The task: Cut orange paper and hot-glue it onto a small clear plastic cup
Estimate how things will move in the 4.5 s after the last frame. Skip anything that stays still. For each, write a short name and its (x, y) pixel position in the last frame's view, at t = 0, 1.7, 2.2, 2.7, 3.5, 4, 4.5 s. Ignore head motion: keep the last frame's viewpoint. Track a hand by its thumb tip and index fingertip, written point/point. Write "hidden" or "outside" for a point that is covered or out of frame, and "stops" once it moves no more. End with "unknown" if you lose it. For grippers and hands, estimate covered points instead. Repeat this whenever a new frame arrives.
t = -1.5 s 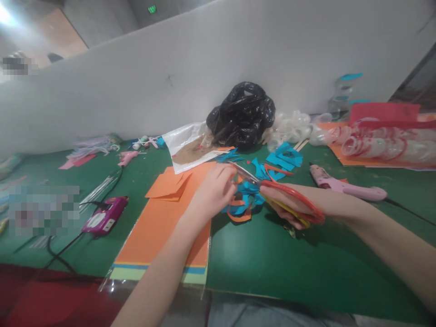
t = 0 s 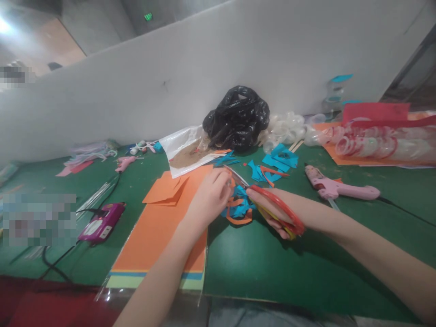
scissors with red and yellow handles: (262, 200) (268, 200) (259, 196) (263, 180) (262, 181) (260, 180) (259, 176)
small clear plastic cup with orange paper disc: (230, 183) (227, 179) (228, 178) (224, 178) (220, 172) (218, 169) (216, 168)
left hand: (222, 185)/(232, 187) (219, 185)/(228, 187) (220, 186)/(227, 188) (227, 183)/(222, 168) unknown
right hand: (241, 203)/(246, 212) (249, 200)/(255, 213) (243, 186)/(272, 221) (262, 184)/(278, 185) (263, 186)/(266, 188) (263, 186)/(265, 189) (266, 177)/(263, 181)

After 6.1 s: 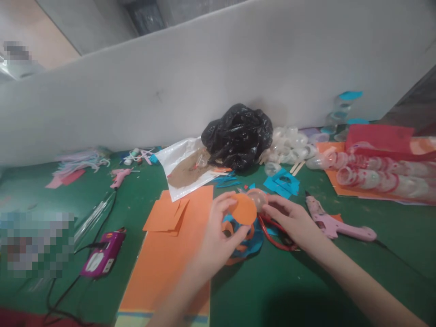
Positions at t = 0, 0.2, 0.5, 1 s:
small clear plastic cup with orange paper disc: (249, 206) (258, 196) (279, 174) (313, 142)
left hand: (245, 225)/(235, 206) (233, 225)/(226, 206) (216, 221)/(213, 213) (213, 219)/(211, 217)
right hand: (260, 205)/(255, 206) (270, 193)/(266, 196) (298, 175)/(288, 171) (343, 140)/(328, 134)

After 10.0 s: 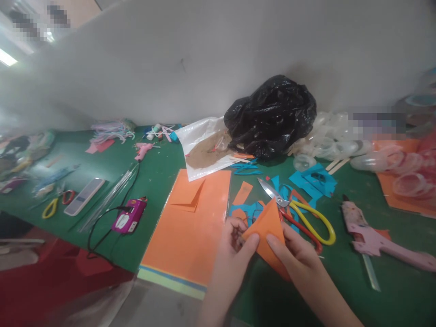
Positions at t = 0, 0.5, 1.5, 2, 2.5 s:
folded orange paper piece: (268, 234) (270, 233) (273, 234) (274, 238) (277, 241)
left hand: (258, 234)/(246, 237) (257, 235)/(256, 249) (255, 236)/(259, 243) (257, 236)/(260, 247) (261, 236)/(264, 246)
right hand: (266, 232)/(256, 234) (265, 230)/(258, 233) (265, 232)/(255, 227) (266, 236)/(255, 231) (276, 222)/(274, 236)

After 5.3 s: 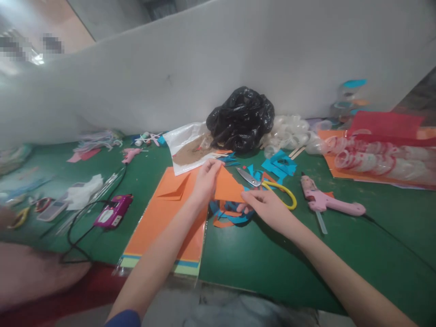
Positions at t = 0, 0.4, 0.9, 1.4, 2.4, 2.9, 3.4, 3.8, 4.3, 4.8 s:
folded orange paper piece: (227, 186) (227, 185) (227, 184) (233, 184) (242, 190) (242, 188) (243, 189) (245, 189) (247, 191) (249, 188)
left hand: (225, 162)/(222, 167) (224, 160)/(220, 165) (223, 162)/(219, 167) (232, 168)/(230, 172) (242, 182)/(241, 184) (246, 185)/(251, 185) (241, 180)/(248, 185) (248, 187)/(250, 187) (248, 189)/(253, 188) (250, 192)/(238, 201)

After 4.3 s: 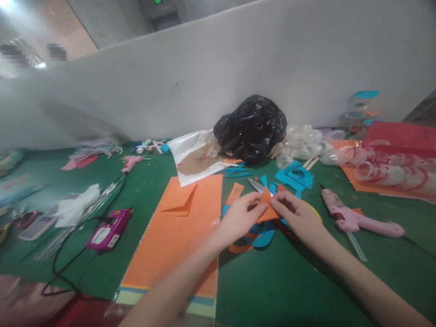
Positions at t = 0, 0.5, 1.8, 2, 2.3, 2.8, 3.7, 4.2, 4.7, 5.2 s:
scissors with red and yellow handles: (281, 208) (281, 208) (281, 208) (281, 208) (281, 208) (281, 208) (281, 208) (281, 208) (279, 203) (288, 185)
folded orange paper piece: (267, 206) (270, 204) (275, 191) (275, 190) (279, 192) (273, 192) (260, 213) (264, 194) (243, 170) (234, 162)
left hand: (269, 204)/(274, 203) (272, 208)/(258, 218) (265, 205)/(267, 198) (267, 206)/(269, 194) (269, 207)/(271, 195) (263, 205)/(264, 192) (259, 190)/(253, 202) (267, 200)/(255, 208) (243, 183)/(242, 189) (232, 173)/(233, 183)
right hand: (268, 201)/(272, 207) (272, 195)/(275, 202) (274, 198)/(285, 216) (270, 202)/(275, 212) (265, 208)/(274, 218) (278, 200)/(273, 215) (267, 207)/(271, 233) (270, 195)/(270, 219) (280, 209)/(285, 207) (284, 197)/(284, 194)

